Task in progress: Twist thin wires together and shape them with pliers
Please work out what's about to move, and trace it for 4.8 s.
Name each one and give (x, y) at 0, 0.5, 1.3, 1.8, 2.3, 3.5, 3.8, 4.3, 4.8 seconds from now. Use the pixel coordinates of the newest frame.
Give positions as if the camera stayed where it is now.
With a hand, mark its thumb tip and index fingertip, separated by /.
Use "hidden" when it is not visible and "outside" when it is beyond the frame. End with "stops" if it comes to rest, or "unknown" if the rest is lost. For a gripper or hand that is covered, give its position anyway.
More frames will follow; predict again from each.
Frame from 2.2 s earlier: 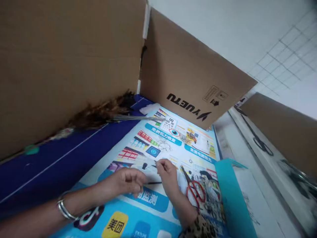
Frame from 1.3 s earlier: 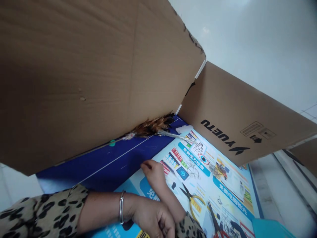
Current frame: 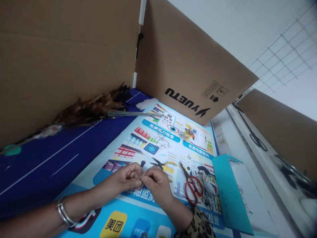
thin wire strands: (143, 175) (142, 168) (140, 172) stops
left hand: (144, 179)/(139, 178) (139, 165)/(137, 167) (140, 167)/(138, 167) (141, 175)/(144, 174) (141, 173)/(137, 177) (139, 171)/(135, 175) (142, 173)/(137, 176) (142, 172)/(139, 175) (142, 174)/(138, 178)
right hand: (143, 176)/(144, 181) (148, 169)/(147, 174) (141, 177)/(138, 178) (140, 176)/(141, 182) (135, 181)/(138, 186) (140, 178)/(137, 183) (154, 173)/(156, 162) (159, 172)/(160, 166) (193, 179)/(193, 176)

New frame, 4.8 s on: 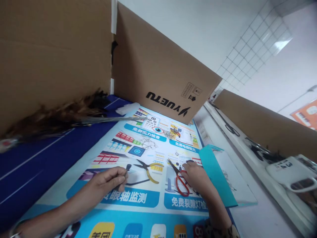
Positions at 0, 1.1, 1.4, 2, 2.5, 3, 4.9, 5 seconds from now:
red-handled scissors: (179, 177) (173, 173) (154, 189) (147, 193) (146, 195) (145, 200) (176, 179) (176, 179)
thin wire strands: (128, 175) (129, 175) (132, 179) (132, 184) (130, 187) (129, 191) (132, 180) (130, 181)
left hand: (129, 175)/(125, 181) (129, 176)/(126, 182) (130, 181)/(129, 185) (129, 187)/(130, 193) (129, 190)/(128, 198) (130, 195)/(128, 202) (129, 182)/(126, 187) (129, 182)/(126, 188)
right hand: (183, 172)/(183, 170) (171, 182)/(171, 170) (145, 203)/(152, 183) (135, 207)/(144, 187) (130, 216)/(140, 191) (137, 203)/(144, 201) unknown

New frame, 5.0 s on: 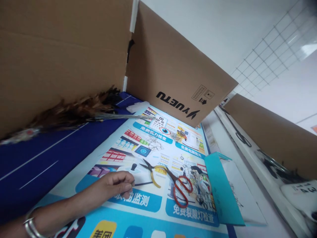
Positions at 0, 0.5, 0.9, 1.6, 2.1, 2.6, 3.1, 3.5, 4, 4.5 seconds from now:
thin wire strands: (134, 182) (134, 184) (135, 182) (133, 179) (137, 178) (137, 176) (132, 181) (133, 176) (135, 175) (133, 179)
left hand: (134, 184)/(130, 188) (132, 184)/(126, 192) (132, 181)/(130, 187) (134, 183)/(130, 189) (134, 183)/(134, 187) (128, 180)/(133, 181) (125, 182)/(131, 185) (127, 175)/(130, 176) (129, 177)/(135, 170) (129, 181)/(129, 188)

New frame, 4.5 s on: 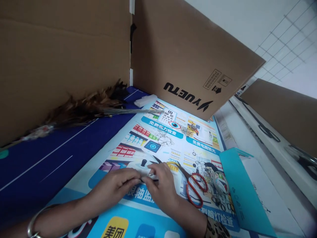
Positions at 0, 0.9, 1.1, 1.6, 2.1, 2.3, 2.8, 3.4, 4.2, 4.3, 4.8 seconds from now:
left hand: (139, 178)/(139, 185) (145, 177)/(140, 188) (144, 178)/(139, 189) (144, 179)/(139, 190) (144, 182)/(138, 191) (145, 182)/(138, 192) (146, 182)/(139, 191) (145, 180)/(139, 190) (145, 184)/(138, 193) stops
right hand: (146, 176)/(148, 169) (146, 175)/(150, 178) (146, 175)/(150, 179) (146, 177)/(149, 180) (146, 179)/(148, 181) (146, 179)/(147, 181) (146, 178)/(148, 181) (146, 179)/(149, 181) (144, 181)/(145, 182) stops

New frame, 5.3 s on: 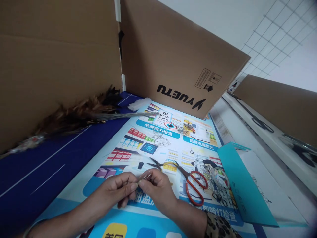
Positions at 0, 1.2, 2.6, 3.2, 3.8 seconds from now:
thin wire strands: (140, 181) (140, 182) (141, 181) (138, 183) (140, 188)
left hand: (139, 183)/(133, 193) (141, 182)/(134, 193) (142, 181)/(134, 190) (139, 190)/(133, 197) (131, 194)/(130, 200)
right hand: (139, 182)/(141, 181) (141, 179)/(144, 181) (143, 183)/(140, 174) (146, 193)/(139, 188) (146, 188)/(144, 192)

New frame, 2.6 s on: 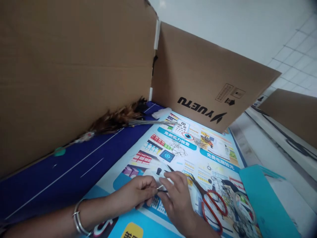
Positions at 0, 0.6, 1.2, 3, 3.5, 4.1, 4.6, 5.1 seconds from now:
thin wire strands: (159, 188) (156, 189) (156, 194) hidden hidden (153, 206) (157, 193) (157, 192)
left hand: (160, 188)/(151, 195) (157, 197)/(150, 202) (148, 199)/(146, 204) unknown
right hand: (161, 190)/(159, 180) (164, 201)/(157, 194) (163, 195)/(160, 200) unknown

